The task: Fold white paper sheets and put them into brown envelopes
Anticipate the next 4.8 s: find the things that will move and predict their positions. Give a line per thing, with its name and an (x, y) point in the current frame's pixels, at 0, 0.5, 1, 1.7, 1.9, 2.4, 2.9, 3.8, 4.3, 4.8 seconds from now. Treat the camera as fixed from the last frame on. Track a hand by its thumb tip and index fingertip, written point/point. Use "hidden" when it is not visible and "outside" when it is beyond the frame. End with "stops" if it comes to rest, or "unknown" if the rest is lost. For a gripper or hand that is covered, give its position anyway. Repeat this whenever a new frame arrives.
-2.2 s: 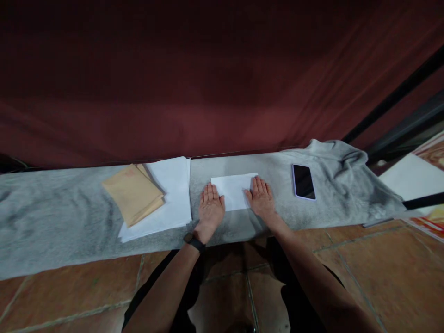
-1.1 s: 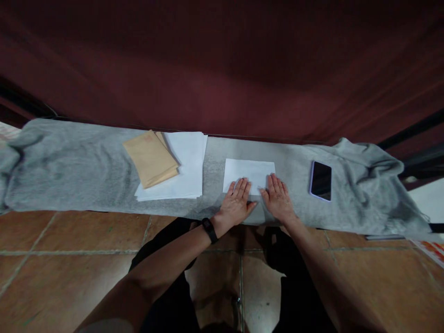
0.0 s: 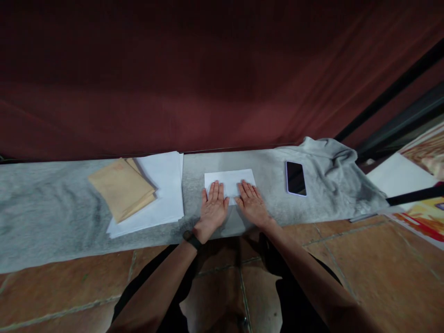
folded white paper sheet: (230, 187) (230, 188) (231, 184) (238, 178) (235, 182) (229, 189) stops
left hand: (227, 199)/(222, 185) (213, 193)/(207, 179) (214, 188)/(206, 173) (228, 193)/(221, 179) (222, 194)/(211, 176) (206, 191)/(201, 173) (227, 201)/(226, 187) (231, 195)/(231, 181) (223, 190)/(220, 177) (215, 192)/(207, 179)
right hand: (236, 199)/(239, 185) (240, 198)/(244, 184) (231, 205)/(231, 187) (249, 180)/(245, 178) (252, 184)/(253, 182) (260, 183)/(260, 177) (228, 200)/(229, 187) (232, 191)/(232, 180) (232, 187)/(236, 176) (242, 187)/(251, 176)

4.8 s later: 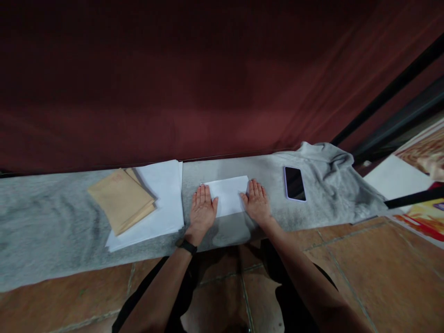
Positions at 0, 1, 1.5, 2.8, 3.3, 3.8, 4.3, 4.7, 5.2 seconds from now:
left hand: (215, 200)/(207, 187) (224, 218)/(215, 202) (221, 217)/(210, 202) (223, 203)/(227, 194) (230, 205)/(230, 192) (224, 208)/(231, 197) (214, 217)/(224, 213) (209, 204)/(222, 201) (212, 199)/(216, 190)
right hand: (242, 194)/(250, 183) (242, 206)/(248, 191) (250, 199)/(254, 195) (234, 226)/(229, 227) (236, 231)/(228, 227) (227, 222)/(222, 216) (232, 224)/(221, 212) (254, 201)/(242, 190) (241, 214)/(238, 202)

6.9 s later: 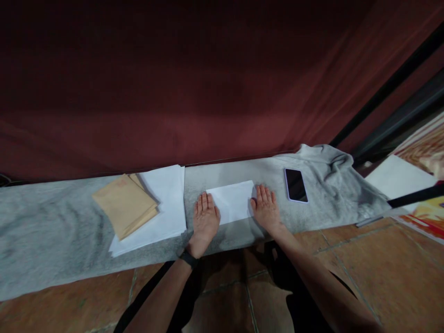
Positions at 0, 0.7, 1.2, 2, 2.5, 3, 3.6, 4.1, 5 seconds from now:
left hand: (215, 209)/(211, 196) (220, 218)/(210, 204) (240, 221)/(240, 205) (240, 210)/(236, 195) (232, 209)/(225, 193) (218, 208)/(209, 196) (234, 222)/(229, 205) (227, 219)/(221, 203) (218, 203)/(213, 192)
right hand: (251, 201)/(255, 188) (248, 217)/(252, 201) (239, 212)/(237, 200) (241, 202)/(240, 190) (247, 203)/(248, 189) (254, 202)/(258, 190) (241, 215)/(241, 200) (248, 213)/(249, 198) (247, 213)/(249, 197)

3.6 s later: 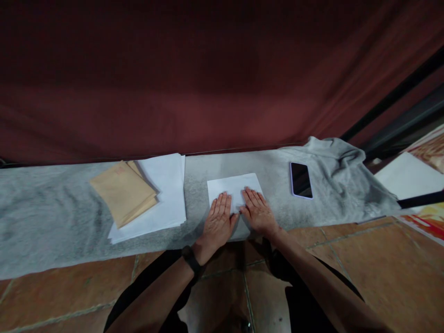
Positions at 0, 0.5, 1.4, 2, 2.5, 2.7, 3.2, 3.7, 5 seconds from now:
left hand: (235, 215)/(230, 197) (227, 211)/(222, 195) (219, 195)/(213, 183) (220, 185)/(218, 180) (219, 187)/(221, 186) (221, 183)/(225, 181) (243, 194)/(237, 182) (233, 201)/(221, 186) (219, 193)/(216, 181)
right hand: (242, 208)/(242, 192) (250, 206)/(251, 191) (248, 206)/(251, 190) (253, 203)/(251, 189) (240, 205)/(238, 191) (238, 202)/(237, 190) (239, 196)/(235, 184) (249, 189)/(254, 177) (260, 197)/(263, 186)

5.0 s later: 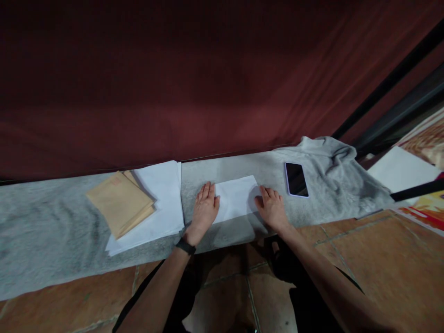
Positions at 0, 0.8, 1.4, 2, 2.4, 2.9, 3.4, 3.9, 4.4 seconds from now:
folded white paper sheet: (234, 198) (238, 195) (231, 192) (243, 175) (235, 196) stops
left hand: (217, 198)/(213, 186) (221, 191)/(221, 186) (218, 194)/(215, 191) (225, 190)/(222, 180) (218, 199)/(217, 183) (234, 203)/(234, 189) (222, 200)/(216, 186) (234, 214)/(233, 197) (228, 216)/(220, 199)
right hand: (257, 199)/(260, 188) (258, 183)/(260, 189) (260, 194)/(250, 177) (257, 185)/(257, 183) (264, 189)/(265, 185) (233, 201)/(232, 189) (244, 197)/(247, 183) (240, 210)/(239, 195) (255, 203)/(259, 190)

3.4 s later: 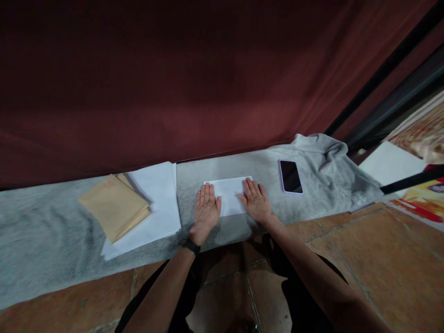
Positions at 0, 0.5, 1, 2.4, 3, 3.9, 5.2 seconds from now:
folded white paper sheet: (230, 196) (231, 197) (230, 196) (231, 207) (230, 199) (229, 196) (228, 194)
left hand: (218, 199)/(212, 186) (231, 213)/(229, 196) (224, 215)/(216, 199) (229, 221)/(233, 207) (219, 216)/(223, 211) (214, 202)/(215, 206) (213, 196)/(209, 194)
right hand: (240, 196)/(243, 182) (236, 209)/(235, 194) (251, 201)/(255, 188) (252, 228)/(237, 217) (249, 208)/(245, 211) (245, 196)/(246, 201) (229, 202)/(227, 190)

